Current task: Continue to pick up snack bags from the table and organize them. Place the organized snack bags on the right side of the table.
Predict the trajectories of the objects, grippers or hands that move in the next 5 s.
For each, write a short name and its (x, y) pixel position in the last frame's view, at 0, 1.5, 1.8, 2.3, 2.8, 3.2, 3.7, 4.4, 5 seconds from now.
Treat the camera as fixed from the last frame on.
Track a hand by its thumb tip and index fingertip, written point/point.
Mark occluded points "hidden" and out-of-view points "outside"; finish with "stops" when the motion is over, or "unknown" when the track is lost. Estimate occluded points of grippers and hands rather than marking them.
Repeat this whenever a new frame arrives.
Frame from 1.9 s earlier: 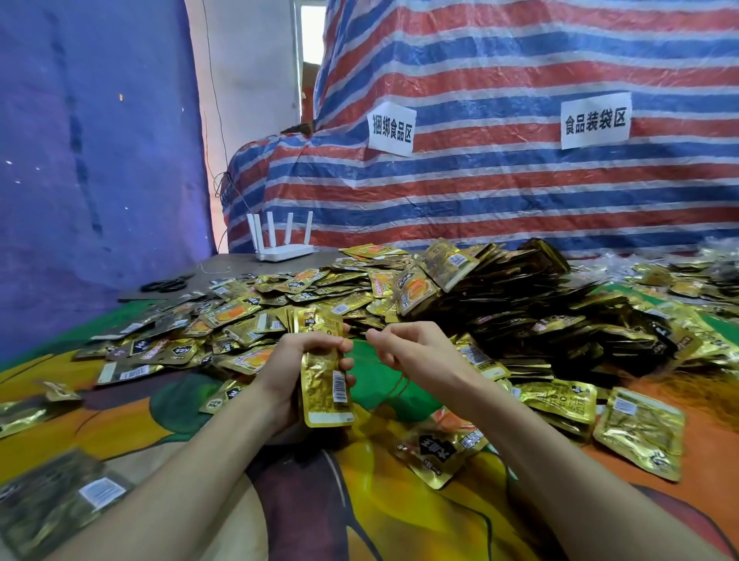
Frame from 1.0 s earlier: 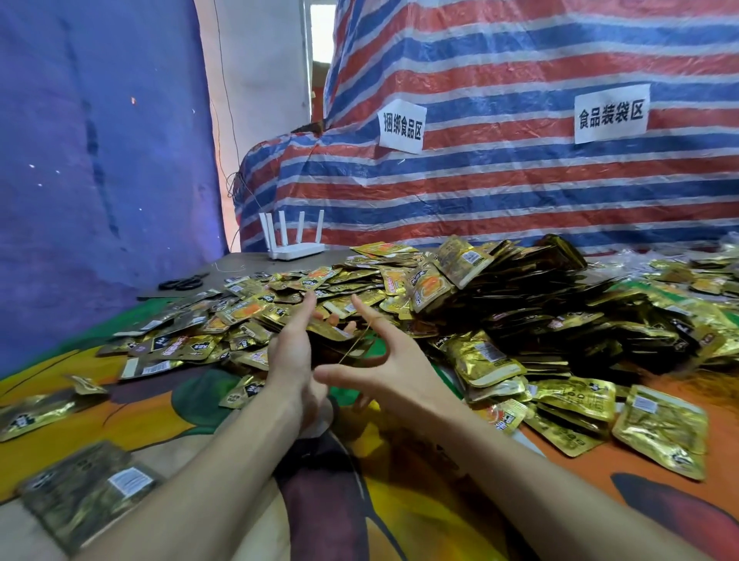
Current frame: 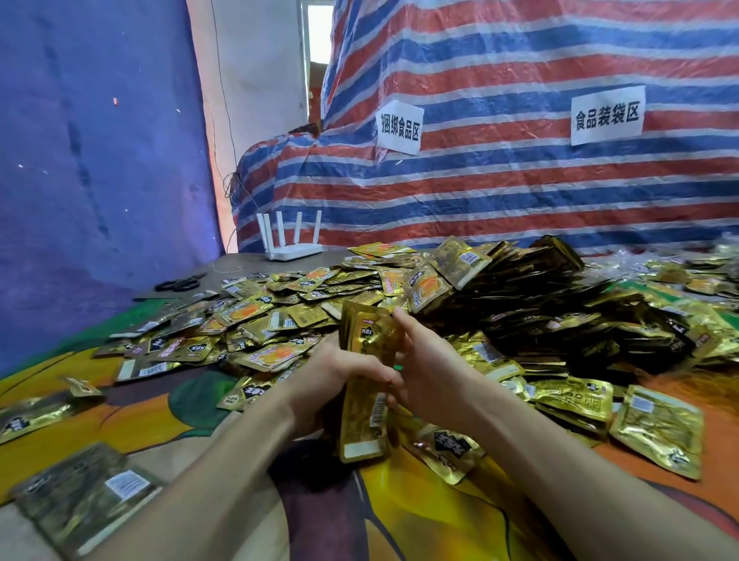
bundle of gold snack bags: (366, 382) (351, 338) (348, 341) (340, 335) (454, 243) (513, 230) (486, 253) stops
left hand: (394, 380)/(410, 365) (344, 293)/(370, 306) (336, 299)/(364, 306) (330, 296)/(364, 297) (410, 337)/(402, 328) (401, 368)/(406, 363) (313, 341)/(319, 332) (305, 365)/(282, 332) (281, 323)/(288, 323)
right hand: (388, 310)/(354, 342) (331, 365)/(350, 312) (389, 335)/(351, 318) (352, 332)/(348, 344) (470, 252)/(466, 235) (525, 232)/(521, 216) (397, 330)/(435, 340) (340, 359)/(350, 356) (356, 339)/(346, 343)

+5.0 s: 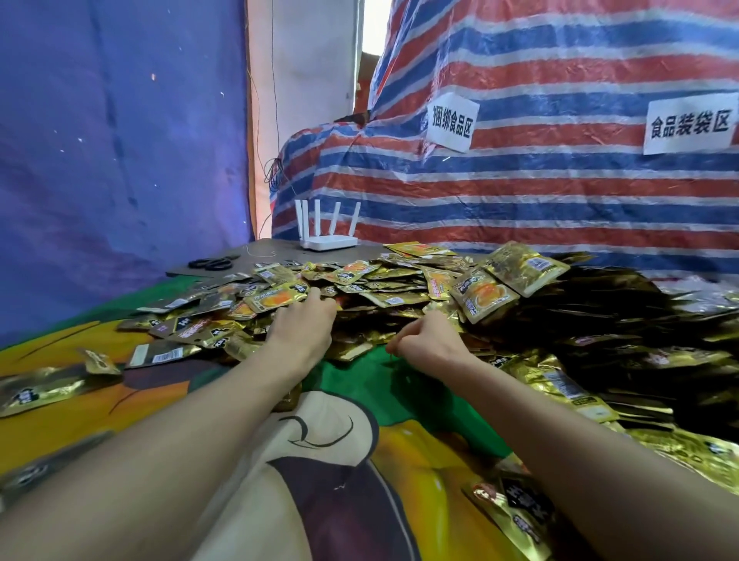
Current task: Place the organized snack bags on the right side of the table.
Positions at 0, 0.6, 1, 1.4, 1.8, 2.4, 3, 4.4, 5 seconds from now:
bundle of gold snack bags: hidden (379, 298) (427, 330) (446, 337) (438, 343) (431, 330) (427, 320) (425, 350) (364, 347)
left hand: (316, 315)/(325, 317) (358, 295)/(367, 300) (370, 348)/(367, 315) (338, 355)/(321, 354) (327, 329)/(330, 328) (360, 307)/(343, 275) (405, 380)/(404, 343) (461, 381)/(452, 343) (383, 333)/(403, 309)
right hand: (399, 344)/(387, 347) (394, 298)/(391, 304) (420, 317)/(417, 309) (442, 327)/(434, 315) (433, 331)/(425, 319) (436, 320)/(421, 319) (436, 317)/(430, 311) (454, 295)/(428, 288) (444, 321)/(444, 303)

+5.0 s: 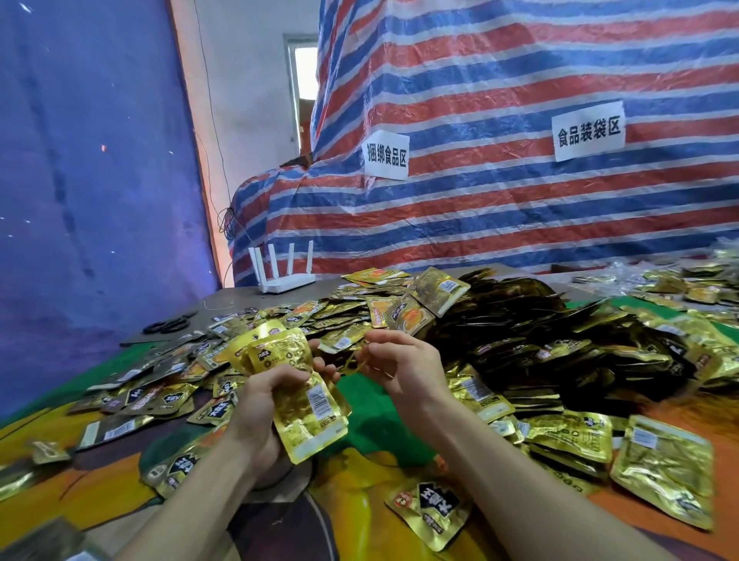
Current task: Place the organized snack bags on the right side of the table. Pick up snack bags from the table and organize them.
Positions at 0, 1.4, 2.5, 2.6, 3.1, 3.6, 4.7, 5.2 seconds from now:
bundle of gold snack bags: (294, 391) (312, 411) (310, 402) (304, 399) (264, 368) (288, 370) (483, 196) (469, 265)
thin rubber band: (352, 363) (352, 372) (355, 342) (347, 348) hidden hidden hidden hidden
left hand: (310, 375)/(326, 350) (332, 397)/(352, 389) (327, 386)/(348, 370) (320, 380)/(336, 373) (265, 339)/(292, 345) (293, 344)/(321, 340) (347, 383)/(354, 381) (360, 405)/(366, 405)
right hand: (366, 353)/(361, 339) (351, 367)/(356, 356) (353, 353)/(340, 325) (341, 366)/(340, 336) (275, 408)/(290, 350) (272, 422)/(301, 323) (505, 218)/(507, 197) (465, 288)/(469, 283)

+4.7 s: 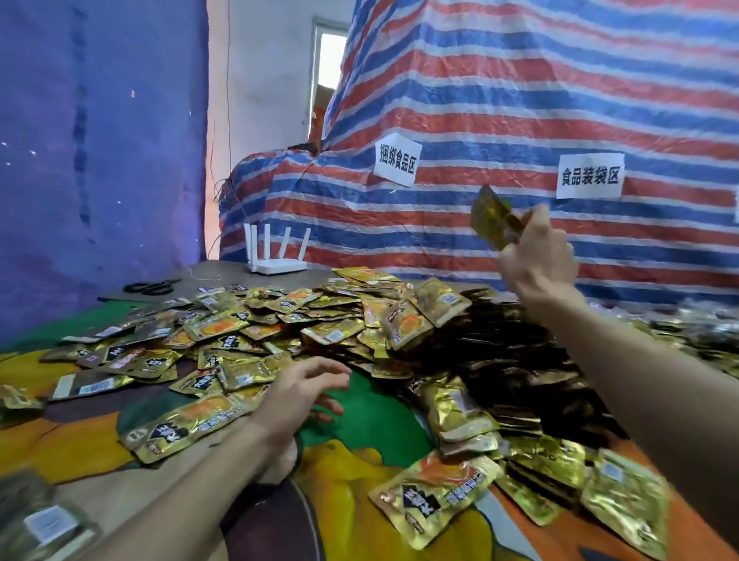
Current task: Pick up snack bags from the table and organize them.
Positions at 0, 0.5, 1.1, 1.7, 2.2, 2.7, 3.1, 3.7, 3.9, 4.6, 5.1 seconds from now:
bundle of gold snack bags: (499, 220) (473, 283) (482, 289) stops
bundle of gold snack bags: hidden hidden hidden hidden hidden (330, 309) (331, 347) (325, 356) (327, 365) (300, 343) (295, 357)
left hand: (343, 376)/(349, 376) (352, 400)/(358, 401) (290, 397)/(277, 357) (237, 415)/(260, 366) (244, 380)/(260, 363) (229, 321)/(233, 317) (257, 318)/(253, 335) (293, 356)/(282, 345) (330, 395)/(315, 415) (288, 369)/(295, 350) (289, 381)/(284, 348)
right hand: (518, 245)/(524, 225) (468, 304)/(469, 299) (303, 350)/(300, 309) (324, 360)/(333, 312) (333, 348)/(327, 340) (343, 324)/(336, 316) (350, 311)/(349, 307) (348, 349)/(344, 342) (348, 385)/(358, 350) (338, 344)/(325, 325) (306, 372)/(314, 350)

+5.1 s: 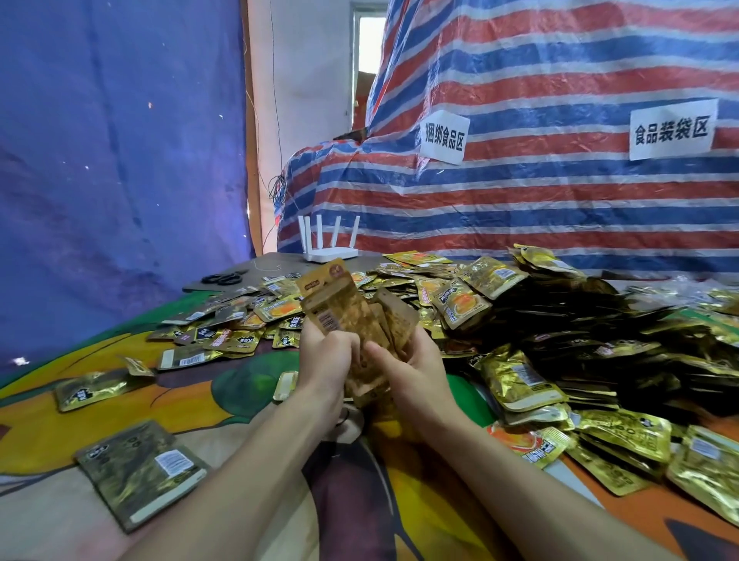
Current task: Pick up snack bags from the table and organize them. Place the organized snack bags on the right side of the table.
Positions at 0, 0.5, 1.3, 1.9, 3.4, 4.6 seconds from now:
bundle of gold snack bags: (358, 330) (411, 330) (413, 363) (394, 359) (408, 369) (395, 364)
left hand: (354, 352)/(347, 322) (409, 363)/(398, 309) (441, 390)/(428, 353) (424, 371)/(431, 357) (423, 397)/(437, 369) (419, 388)/(429, 337)
right hand: (369, 344)/(375, 323) (408, 354)/(408, 311) (435, 295)/(423, 331) (406, 328)/(385, 343) outside (613, 318)/(610, 320)

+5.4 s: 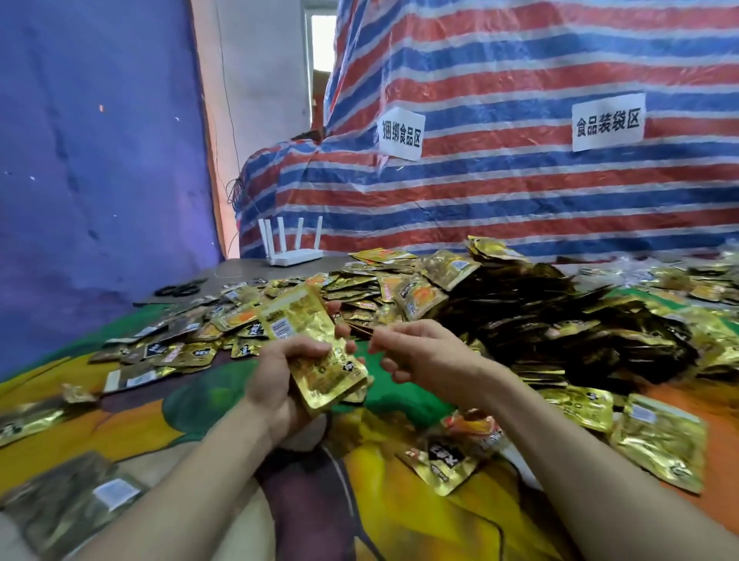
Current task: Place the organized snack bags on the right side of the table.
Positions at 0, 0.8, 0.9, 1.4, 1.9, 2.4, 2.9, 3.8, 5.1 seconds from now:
bundle of gold snack bags: (314, 347) (316, 363) (295, 349) (309, 339) (300, 330) (321, 330) (314, 342) (402, 378) hidden
left hand: (332, 351)/(346, 308) (341, 366)/(350, 336) (328, 353)/(335, 333) (329, 326)/(339, 300) (314, 309)/(331, 283) (337, 315)/(363, 313) (338, 330)/(350, 309) (287, 327)/(303, 331) (297, 319)/(305, 290)
right hand: (370, 331)/(371, 349) (368, 344)/(364, 311) (359, 351)/(364, 319) (308, 386)/(322, 322) (305, 385)/(316, 308) (324, 367)/(339, 306) (337, 349)/(343, 338) (413, 395)/(401, 361) (338, 307)/(336, 297)

